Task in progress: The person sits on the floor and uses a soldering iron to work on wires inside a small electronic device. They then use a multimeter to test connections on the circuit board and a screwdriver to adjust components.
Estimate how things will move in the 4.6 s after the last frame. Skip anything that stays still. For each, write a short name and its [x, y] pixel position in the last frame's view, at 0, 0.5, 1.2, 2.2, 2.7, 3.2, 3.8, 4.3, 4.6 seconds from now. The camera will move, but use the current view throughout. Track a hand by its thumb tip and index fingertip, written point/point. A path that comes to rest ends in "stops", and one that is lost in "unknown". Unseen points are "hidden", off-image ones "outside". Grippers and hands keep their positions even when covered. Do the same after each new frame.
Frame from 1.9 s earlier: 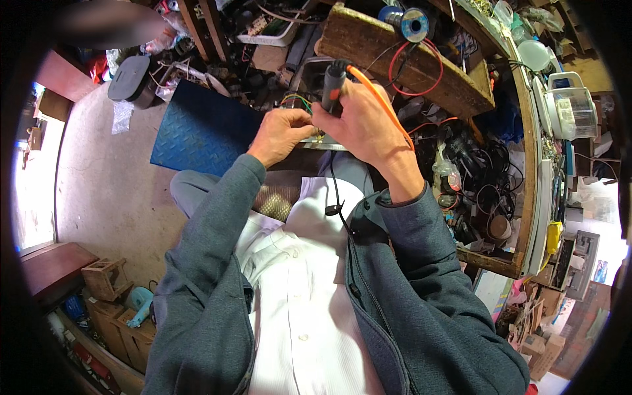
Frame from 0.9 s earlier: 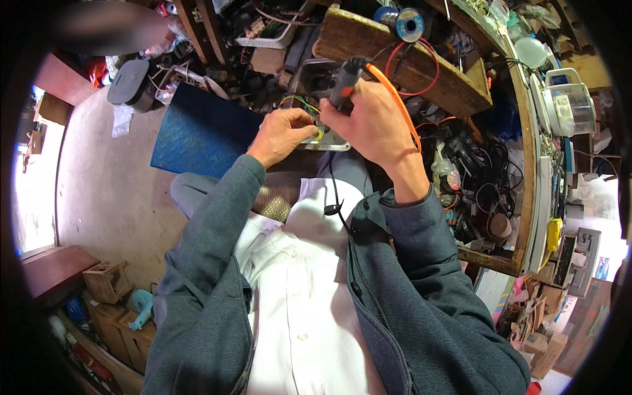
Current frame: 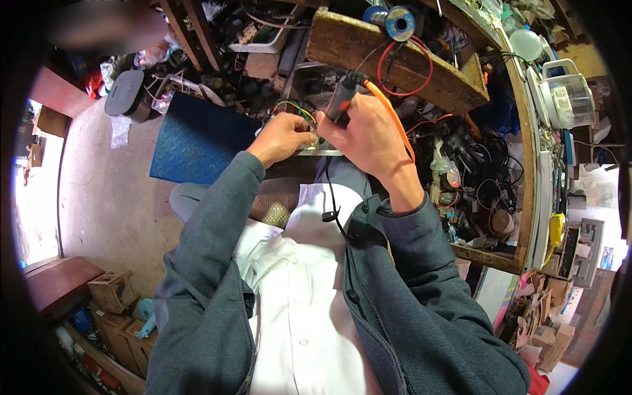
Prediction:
soldering iron with orange cord: [339, 106] [330, 107] [328, 106] [327, 106] [326, 105] [326, 105] [319, 105] stops
right hand: [323, 120]/[335, 112] [316, 125]/[328, 116] [314, 125]/[325, 113] [314, 124]/[325, 118] [313, 126]/[324, 120] [312, 124]/[323, 116] [310, 123]/[317, 109] stops

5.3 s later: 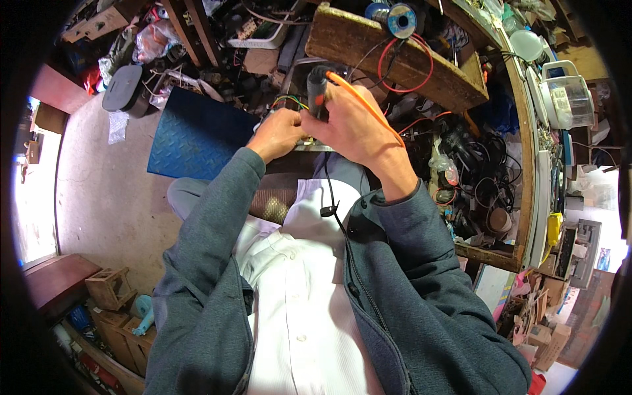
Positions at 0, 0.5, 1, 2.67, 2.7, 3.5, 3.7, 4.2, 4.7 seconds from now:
soldering iron with orange cord: [317, 99] [316, 97] [320, 99] [336, 100] [335, 100] [306, 95] stops
right hand: [309, 121]/[318, 103] [307, 119]/[316, 102] [312, 118]/[321, 103] [319, 115]/[332, 107] [319, 116]/[331, 105] [302, 116]/[310, 100] [302, 115]/[310, 98] [298, 115]/[314, 104] [298, 115]/[315, 102]

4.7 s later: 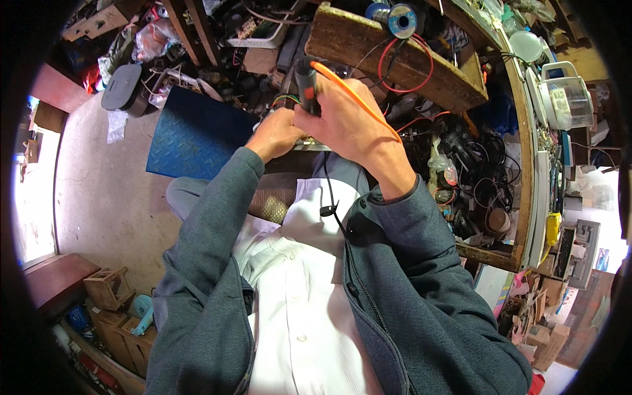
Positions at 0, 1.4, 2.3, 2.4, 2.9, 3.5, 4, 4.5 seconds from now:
soldering iron with orange cord: [307, 91] [343, 86] [361, 89] [363, 88] [439, 83] [525, 71] [553, 61] [565, 27]
left hand: [313, 128]/[307, 124] [311, 131]/[305, 133] [312, 132]/[304, 133] [312, 133]/[304, 133] [298, 126]/[297, 124] [285, 129]/[287, 122] [306, 85]/[313, 58] [349, 47]/[363, 26]
right hand: [298, 114]/[315, 101] [321, 97]/[340, 100] [334, 100]/[350, 97] [336, 98]/[352, 96] [437, 71]/[442, 63] [539, 75]/[538, 78] [562, 68]/[563, 73] unknown

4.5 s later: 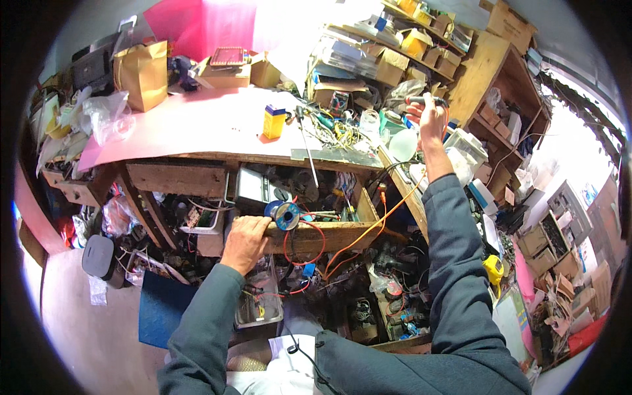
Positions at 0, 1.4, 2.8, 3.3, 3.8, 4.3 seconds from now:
blue spool of solder: [282, 214] [282, 214] [287, 207] [371, 155] [344, 191] hidden
left hand: [266, 239]/[269, 220] [271, 234]/[272, 220] [236, 350]/[236, 347] stops
right hand: [430, 92]/[414, 98] [311, 174]/[298, 172] [284, 213]/[291, 192] [361, 157]/[382, 148] [340, 200]/[340, 182] [338, 186]/[340, 178]

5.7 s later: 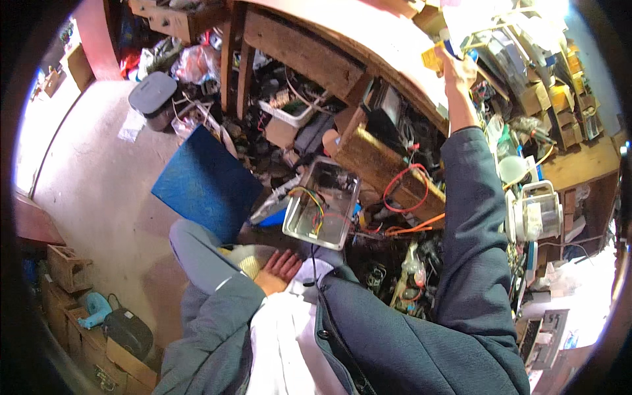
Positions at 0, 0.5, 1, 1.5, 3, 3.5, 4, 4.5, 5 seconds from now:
yellow and blue battery: [438, 55] [353, 170] [320, 207] [273, 214] [284, 205] [298, 220] [300, 223] [299, 223] [297, 227]
red lead wire with connector: [339, 216] [339, 216] [339, 216] [339, 216] [363, 228] [328, 232] [322, 232] [319, 232] [314, 234]
left hand: [291, 277]/[300, 261] [291, 276]/[296, 266] [325, 214]/[320, 185] [278, 240]/[293, 198] [289, 222]/[289, 191] [298, 232]/[299, 204] [292, 233]/[298, 203] [290, 233]/[296, 204] [290, 239]/[295, 208]
right hand: [437, 49]/[454, 59] [348, 169]/[368, 156] [307, 225]/[340, 189] [384, 215]/[384, 217] [361, 249]/[366, 232] [339, 234]/[338, 220] [330, 232]/[326, 229] [326, 231]/[322, 232] [320, 232]/[318, 228]

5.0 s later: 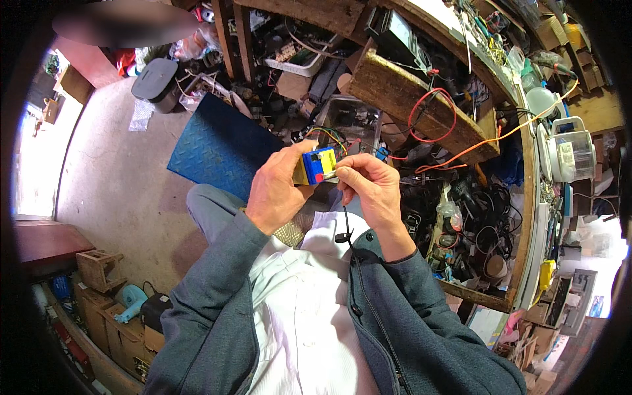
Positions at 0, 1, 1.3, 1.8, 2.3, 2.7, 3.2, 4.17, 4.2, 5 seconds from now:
yellow and blue battery: [315, 167] [326, 175] [324, 168] [322, 163] [315, 161] [325, 163] [324, 166] [329, 171] [330, 170] [347, 112]
red lead wire with connector: [335, 173] [340, 184] [356, 167] [358, 160] [353, 169] [355, 174] [349, 178] hidden hidden [369, 131]
black lead wire with connector: hidden hidden hidden hidden [377, 151] [355, 147] [342, 157] [340, 163] [340, 162] hidden
left hand: [309, 183]/[311, 147] [333, 193]/[320, 164] [327, 188]/[313, 161] [324, 186]/[306, 162] [308, 175]/[309, 144] [314, 176]/[319, 144] [319, 180]/[319, 146] [321, 186]/[325, 155] [321, 186]/[325, 155] [334, 115]/[345, 98]
right hand: [341, 169]/[339, 166] [345, 182]/[346, 178] [353, 174]/[354, 161] [407, 156]/[397, 164] [399, 146]/[390, 135] [362, 149]/[361, 139] [347, 161]/[351, 154] [347, 164]/[350, 158] [347, 164]/[350, 158] [441, 91]/[444, 103]

